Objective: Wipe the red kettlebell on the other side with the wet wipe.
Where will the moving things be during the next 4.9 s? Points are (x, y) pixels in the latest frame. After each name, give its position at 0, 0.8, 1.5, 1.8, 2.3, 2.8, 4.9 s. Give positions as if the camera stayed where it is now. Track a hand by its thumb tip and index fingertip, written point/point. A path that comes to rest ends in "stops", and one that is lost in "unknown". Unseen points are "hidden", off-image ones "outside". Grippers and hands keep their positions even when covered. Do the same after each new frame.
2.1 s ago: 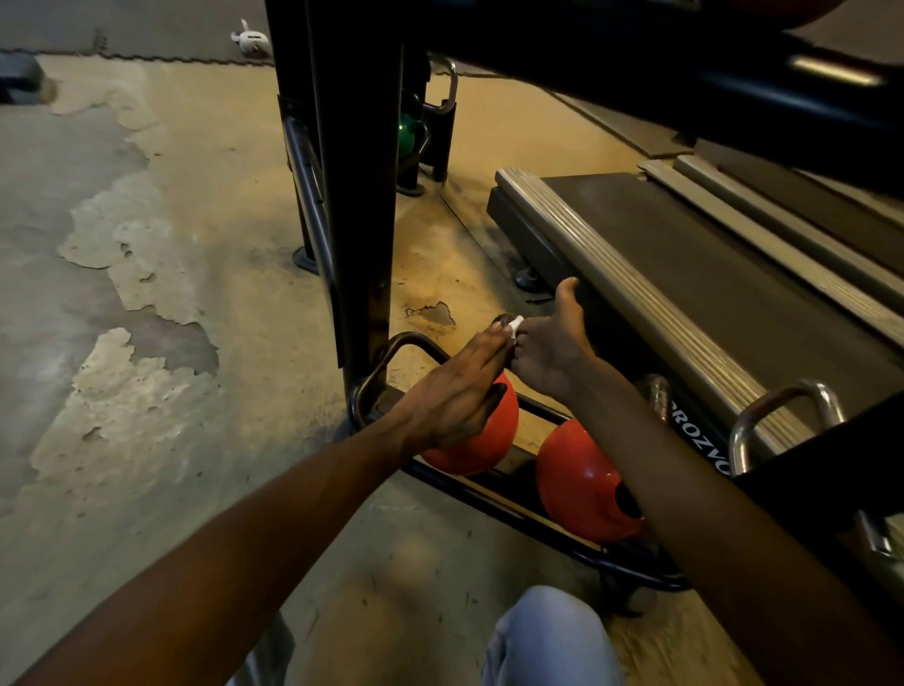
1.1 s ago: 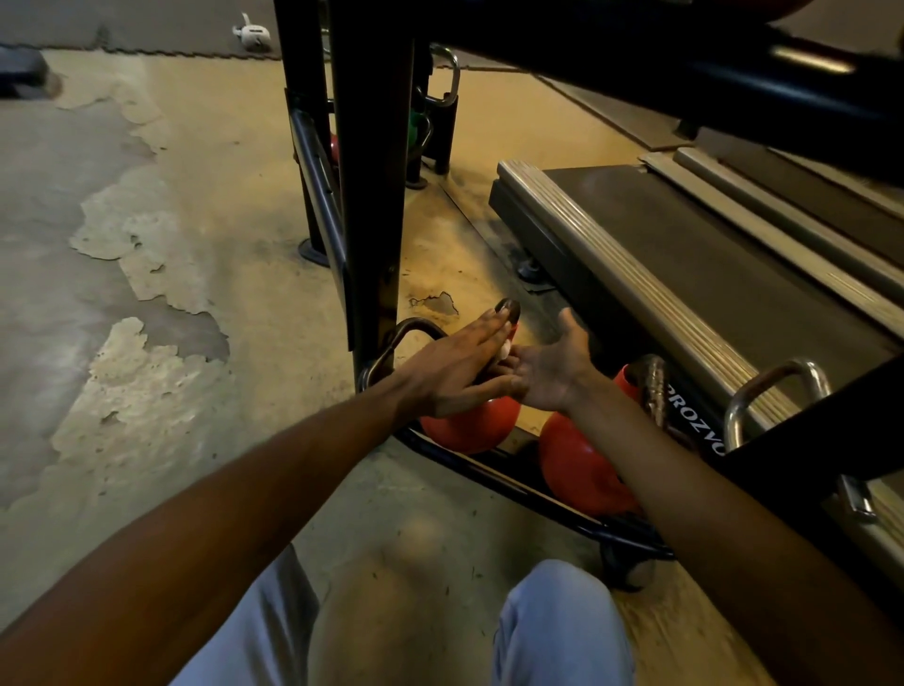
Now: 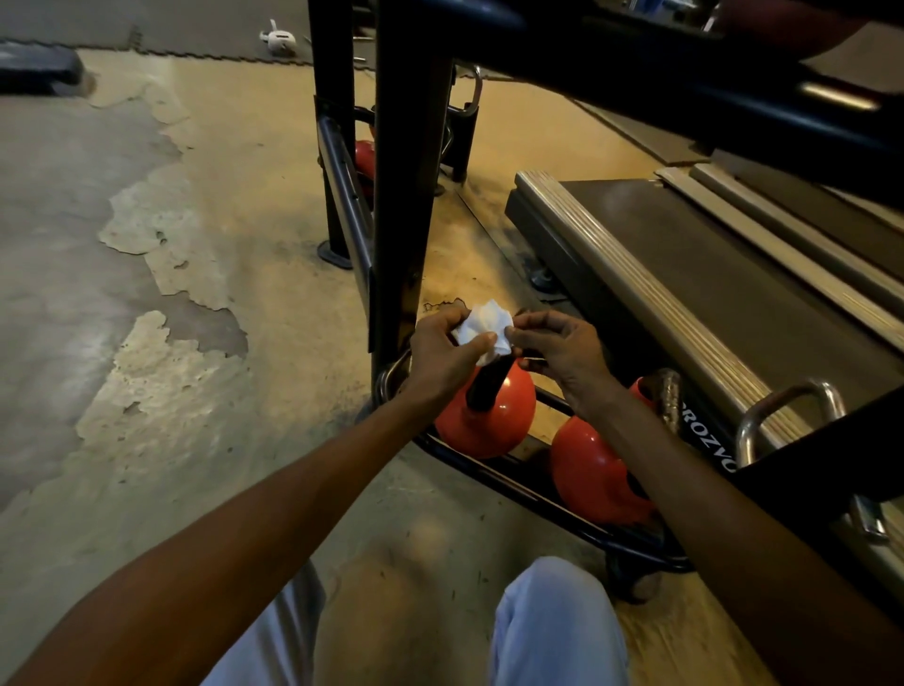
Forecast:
white wet wipe: (484, 330) (497, 344) (508, 322) (512, 312) (495, 354) (497, 349) (485, 357)
left hand: (489, 333)/(483, 319) (492, 431)/(500, 362) (496, 437)/(496, 365) (493, 439)/(499, 367) (497, 413)/(505, 363) (496, 429)/(502, 368) (535, 301)/(517, 336)
right hand: (508, 335)/(514, 330) (516, 342)/(497, 339) (477, 326)/(489, 367) (522, 323)/(512, 322) (563, 311)/(494, 362) (566, 309)/(500, 351) (466, 418)/(484, 354)

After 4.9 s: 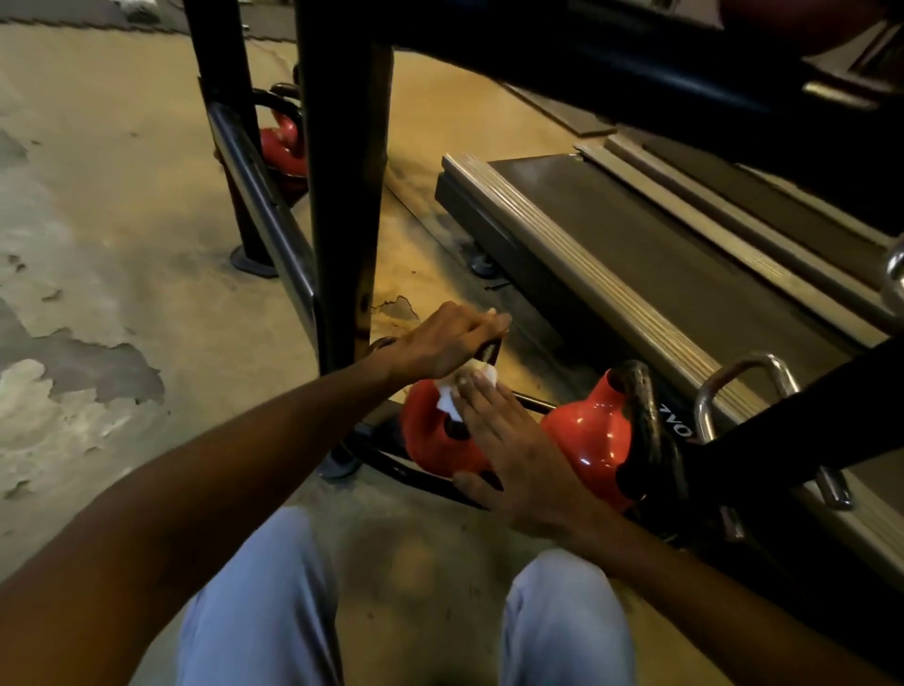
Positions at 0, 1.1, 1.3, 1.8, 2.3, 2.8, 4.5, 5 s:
white wet wipe: (465, 386) (483, 410) (488, 405) (490, 393) (488, 403) (479, 373) hidden (516, 406)
left hand: (507, 315)/(490, 351) (495, 348)/(502, 329) (495, 348)/(503, 329) (494, 346)/(505, 329) (495, 346)/(505, 329) (504, 320)/(490, 346) (507, 320)/(492, 356) (513, 328)/(503, 330)
right hand: (454, 458)/(463, 382) (470, 409)/(474, 372) (525, 364)/(480, 376) (558, 340)/(483, 369) (525, 355)/(471, 374) (453, 461)/(472, 385) (487, 373)/(479, 372) (521, 396)/(517, 383)

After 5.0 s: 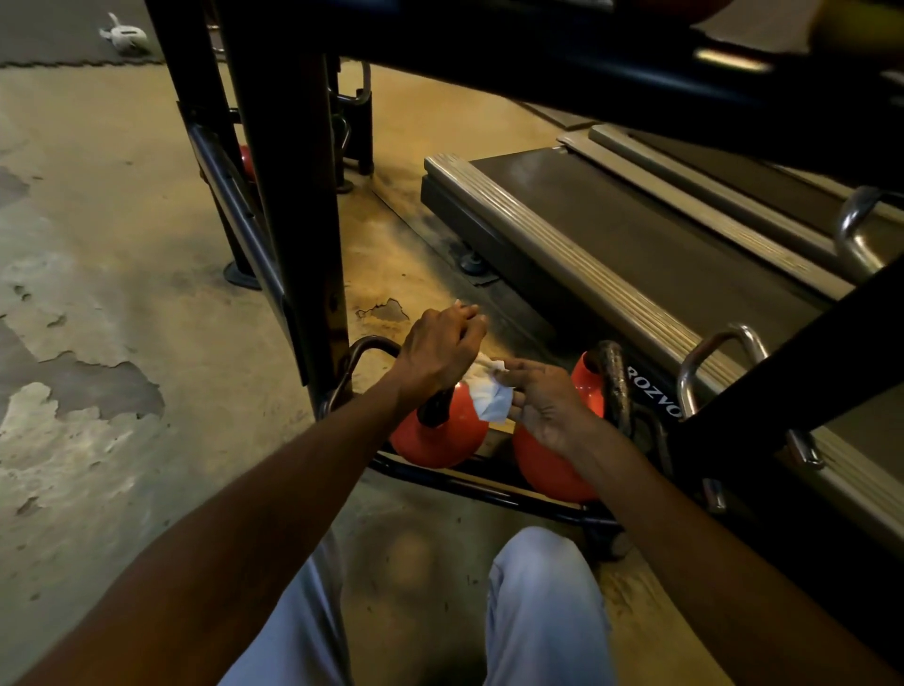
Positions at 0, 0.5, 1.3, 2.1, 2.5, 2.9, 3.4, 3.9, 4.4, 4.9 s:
white wet wipe: (489, 392) (565, 367) (601, 380) (614, 360) (601, 364) (608, 363) (595, 366) (623, 345) (624, 365) (594, 371)
left hand: (479, 315)/(473, 319) (546, 335)/(551, 345) (581, 366)/(584, 354) (634, 434)/(648, 390) (638, 435)/(650, 390) (635, 433)/(646, 388) (635, 435)/(646, 406) (638, 435)/(646, 394) stops
right hand: (493, 382)/(488, 370) (567, 351)/(574, 347) (620, 389)/(610, 368) (628, 372)/(605, 353) (616, 354)/(595, 367) (610, 330)/(592, 361) (575, 336)/(593, 376) (623, 281)/(614, 331) (636, 304)/(617, 369) (648, 331)/(594, 379)

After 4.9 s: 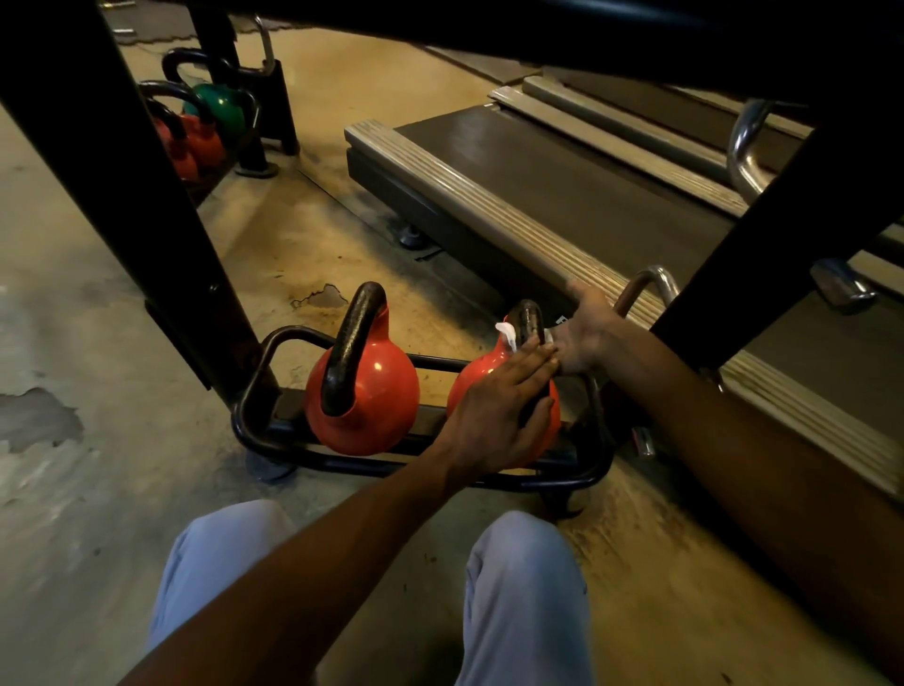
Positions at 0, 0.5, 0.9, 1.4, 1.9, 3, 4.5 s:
white wet wipe: (511, 334) (509, 343) (524, 346) (514, 383) (541, 349) (522, 399) (541, 415)
left hand: (548, 394)/(552, 348) (548, 394)/(556, 350) (548, 396)/(555, 356) (522, 346)/(537, 312) (524, 334)/(534, 316) (532, 315)/(531, 323) (530, 327)/(533, 320)
right hand: (561, 285)/(513, 342) (578, 295)/(518, 351) (598, 307)/(525, 353) (593, 314)/(518, 368) (587, 319)/(535, 346) (497, 504)/(511, 421) (495, 510)/(526, 437)

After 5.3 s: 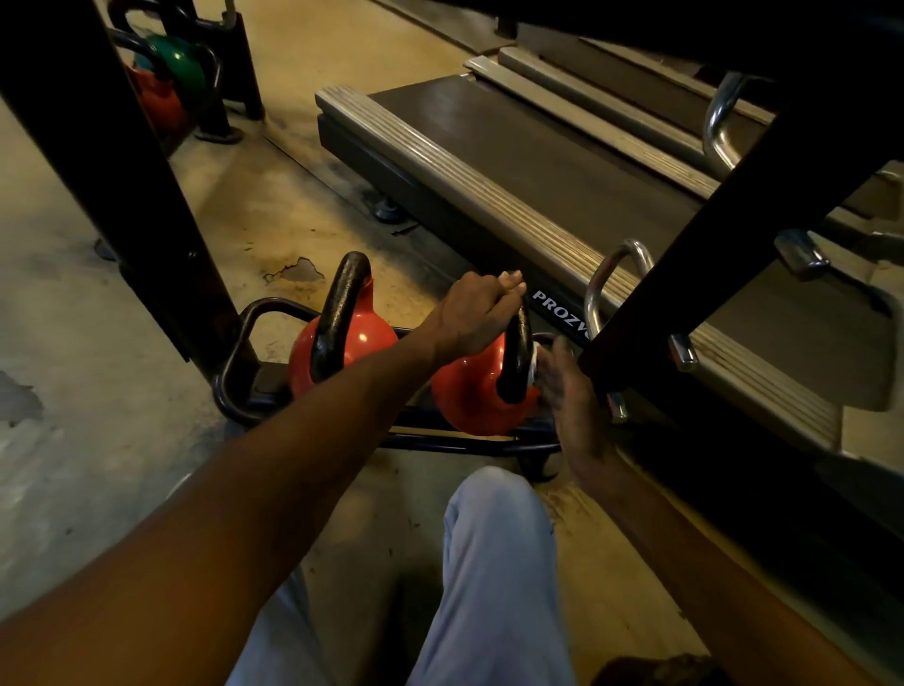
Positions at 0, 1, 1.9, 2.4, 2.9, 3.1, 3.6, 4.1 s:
white wet wipe: (534, 365) (500, 345) (514, 311) (517, 329) (534, 303) (532, 301) (525, 296) (500, 273)
left hand: (520, 291)/(516, 286) (520, 287)/(515, 290) (513, 290)/(499, 288) (519, 285)/(506, 289) (519, 271)/(504, 307) (521, 273)/(506, 307) (521, 369)/(526, 317) (515, 371)/(518, 363)
right hand: (553, 335)/(514, 346) (571, 281)/(502, 329) (467, 385)/(490, 337) (487, 411)/(501, 343) (576, 255)/(539, 298) (565, 257)/(515, 292) (554, 277)/(505, 292) (467, 274)/(506, 318)

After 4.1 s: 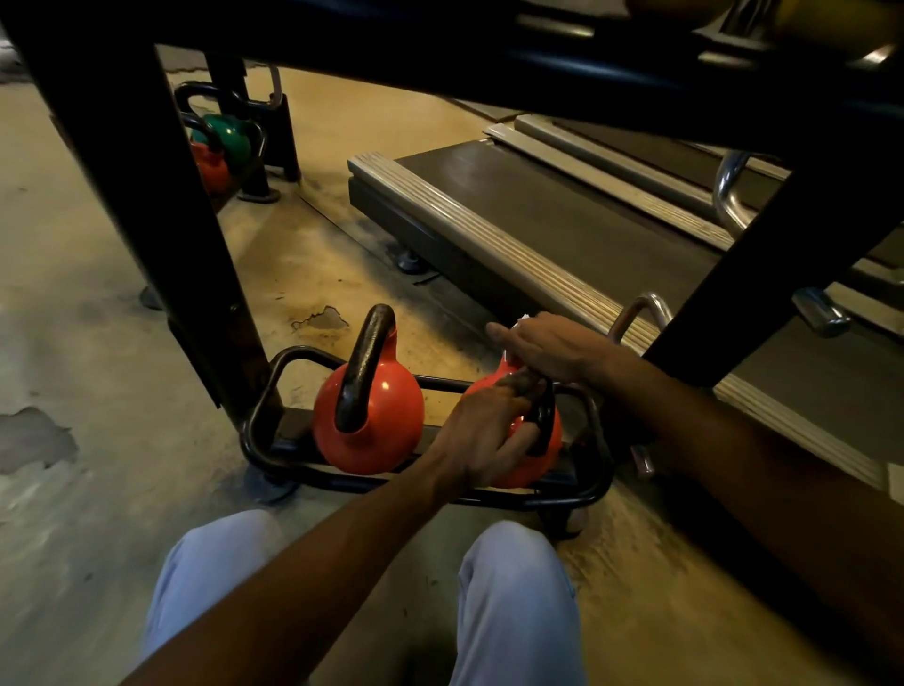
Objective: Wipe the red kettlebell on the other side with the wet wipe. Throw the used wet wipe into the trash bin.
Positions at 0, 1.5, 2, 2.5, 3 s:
white wet wipe: (520, 325) (556, 424) outside outside outside
left hand: (536, 422)/(539, 413) (534, 403)/(555, 409) outside/(664, 653) unknown
right hand: (488, 327)/(526, 368) (548, 457)/(548, 429) outside unknown

